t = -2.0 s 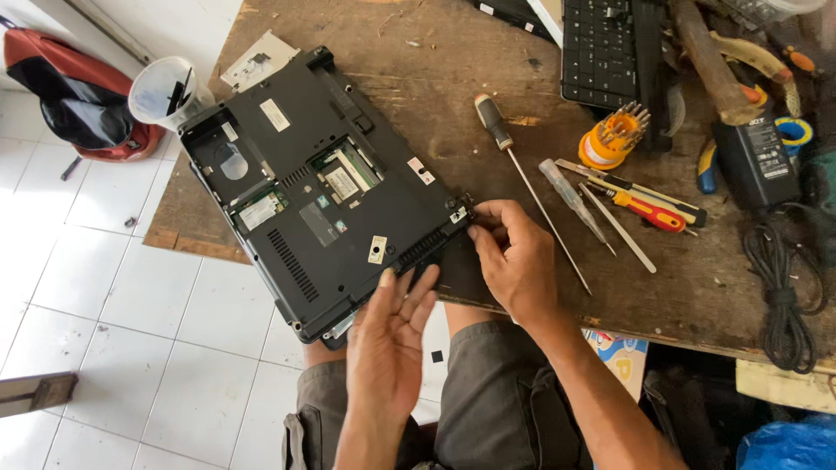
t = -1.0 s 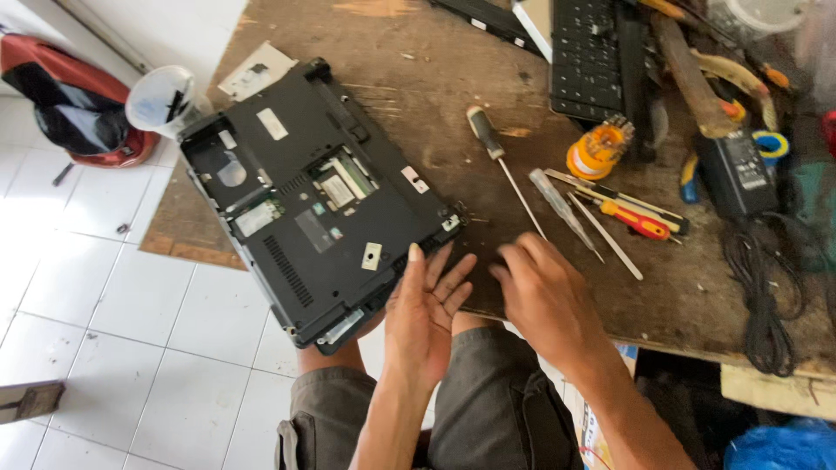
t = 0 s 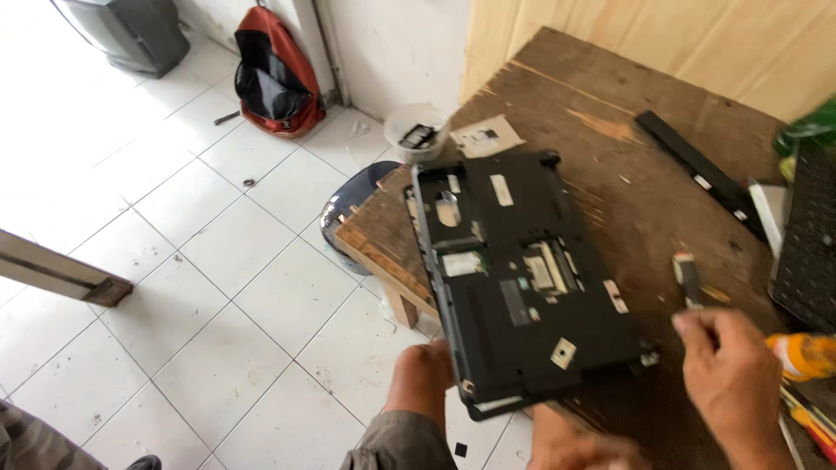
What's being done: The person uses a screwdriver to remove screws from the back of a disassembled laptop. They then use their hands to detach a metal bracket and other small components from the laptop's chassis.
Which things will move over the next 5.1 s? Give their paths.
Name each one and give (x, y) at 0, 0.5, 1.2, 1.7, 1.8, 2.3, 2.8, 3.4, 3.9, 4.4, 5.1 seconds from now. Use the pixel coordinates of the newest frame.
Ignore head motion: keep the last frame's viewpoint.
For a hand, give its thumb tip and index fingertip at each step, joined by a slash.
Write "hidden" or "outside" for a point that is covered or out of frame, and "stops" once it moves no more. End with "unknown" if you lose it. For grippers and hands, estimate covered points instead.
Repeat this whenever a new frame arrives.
black laptop: (525, 281) (525, 307) (545, 308) (544, 298) (548, 298) (571, 305) (607, 302) (606, 315) stops
left hand: (572, 424)/(565, 409) (476, 386)/(472, 379) (480, 351)/(460, 328) (488, 336)/(476, 318) (495, 333)/(481, 315) (519, 334)/(477, 304) (553, 325)/(532, 299) (480, 275)/(456, 246) (456, 244)/(450, 223) (455, 234)/(457, 237) (434, 222)/(438, 225)
right hand: (686, 321)/(690, 319) (467, 137)/(473, 146) (518, 177)/(514, 173) (543, 165)/(543, 162) (601, 217)/(612, 218) (625, 255)/(635, 260) (674, 287)/(691, 287) (668, 293)/(693, 289) stops

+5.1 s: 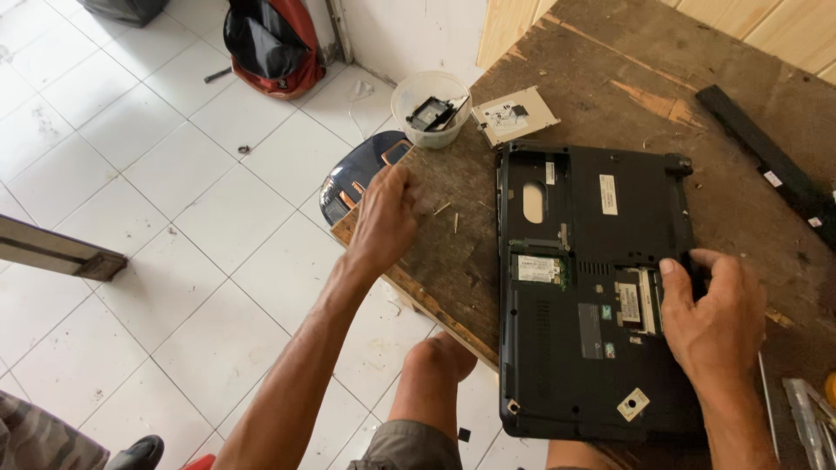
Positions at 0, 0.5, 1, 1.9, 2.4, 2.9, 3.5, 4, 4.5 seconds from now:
clear plastic tub of parts: (431, 110) (431, 110) (451, 119) (462, 134) stops
left hand: (403, 197)/(406, 201) (435, 105)/(431, 115) (448, 140)/(441, 133) (427, 217)/(410, 215) (429, 204)/(429, 206) (431, 203)/(428, 207) (456, 136)/(446, 140) (480, 227)/(440, 212) (429, 249)/(442, 227)

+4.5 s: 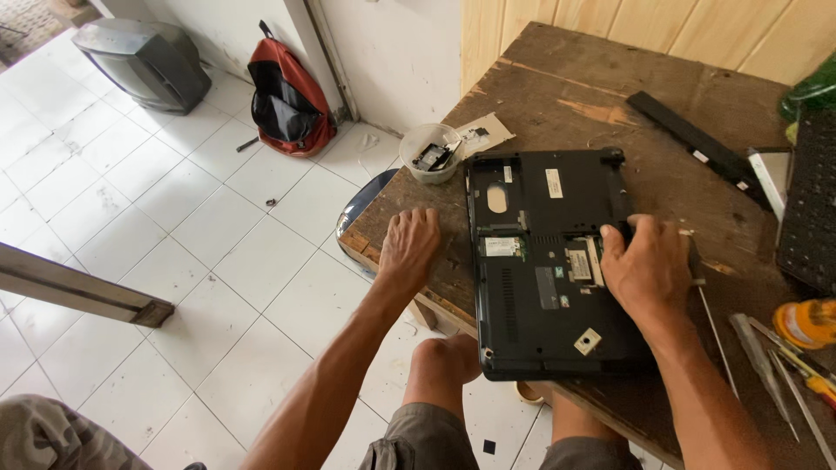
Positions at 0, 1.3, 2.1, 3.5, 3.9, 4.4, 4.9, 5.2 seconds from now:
black laptop: (551, 261) (571, 266) stops
left hand: (419, 250)/(427, 230) (534, 407)/(531, 398) (512, 386)/(480, 336) (483, 372)/(450, 328) (473, 373)/(451, 331) (461, 364)/(447, 329) (478, 362)/(455, 324) (484, 371)/(467, 337)
right hand: (605, 232)/(634, 223) (750, 379)/(731, 361) (694, 370)/(690, 359) (624, 392)/(655, 353) (621, 394)/(642, 356) stops

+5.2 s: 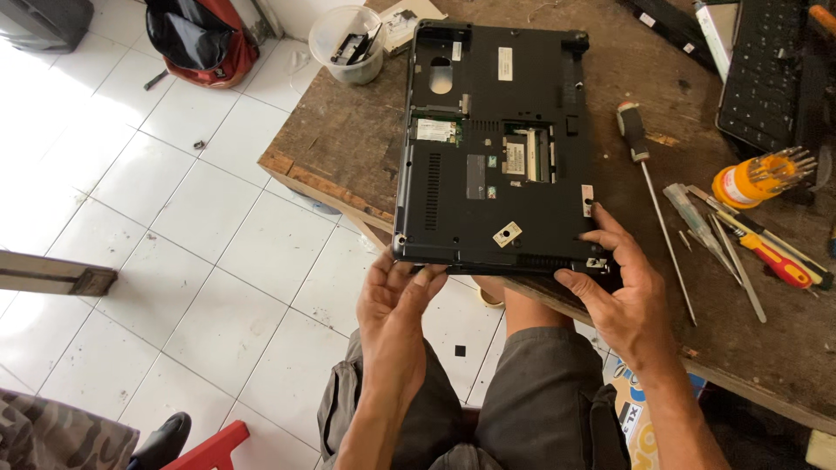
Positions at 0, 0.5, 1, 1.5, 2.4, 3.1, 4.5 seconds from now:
left hand: (424, 273)/(406, 243) (448, 269)/(418, 267) (426, 269)/(420, 272) (428, 264)/(420, 273) (495, 275)/(473, 284) (503, 274)/(472, 274) (402, 274)/(400, 255)

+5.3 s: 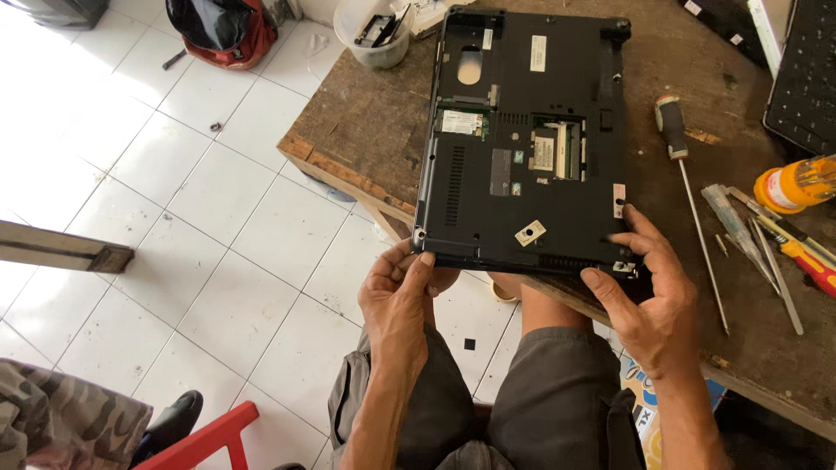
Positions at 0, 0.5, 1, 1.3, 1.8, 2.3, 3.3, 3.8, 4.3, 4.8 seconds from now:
black laptop: (525, 144) (525, 147) (527, 146) (529, 148) (528, 146) (529, 146) (517, 138) (502, 144) stops
left hand: (425, 254)/(420, 241) (428, 260)/(419, 240) (434, 274)/(423, 249) (454, 293)/(420, 259) (483, 302)/(459, 266) (479, 300)/(461, 264) (446, 274)/(434, 246) (428, 273)/(408, 241) (435, 270)/(424, 241) (493, 292)/(493, 263)
right hand: (591, 272)/(610, 242) (592, 273)/(612, 241) (592, 274)/(612, 242) (592, 275)/(614, 243) (590, 275)/(612, 242) (590, 276)/(612, 241) (572, 280)/(590, 239) (546, 288)/(560, 247) stops

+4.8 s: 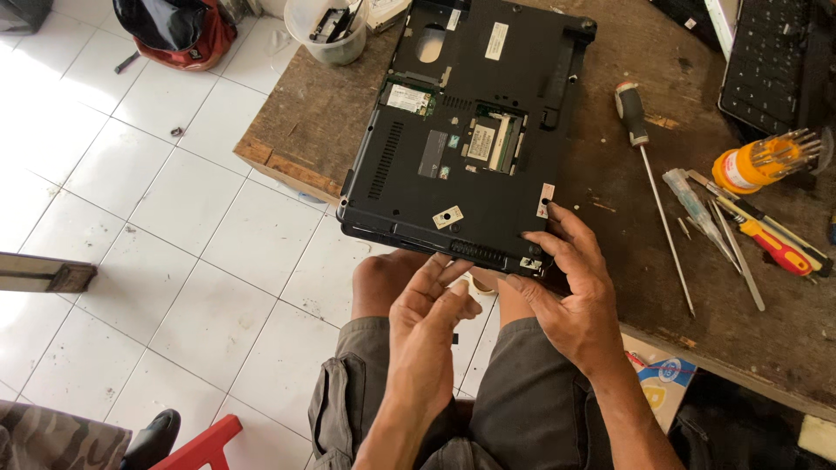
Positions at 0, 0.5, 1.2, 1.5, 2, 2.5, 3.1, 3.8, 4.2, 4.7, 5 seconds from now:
left hand: (463, 284)/(462, 254) (473, 288)/(465, 262) (473, 286)/(463, 261) (474, 291)/(463, 260) (479, 289)/(462, 262) (480, 293)/(462, 263) (479, 292)/(463, 263) (480, 291)/(463, 263) stops
right hand: (512, 276)/(525, 236) (510, 279)/(525, 237) (543, 264)/(528, 236) (544, 265)/(529, 237) (552, 268)/(528, 236) (556, 276)/(537, 236) (559, 266)/(555, 253) (550, 253)/(554, 270) (550, 249)/(557, 284) (524, 244)/(571, 288) (523, 245)/(570, 289)

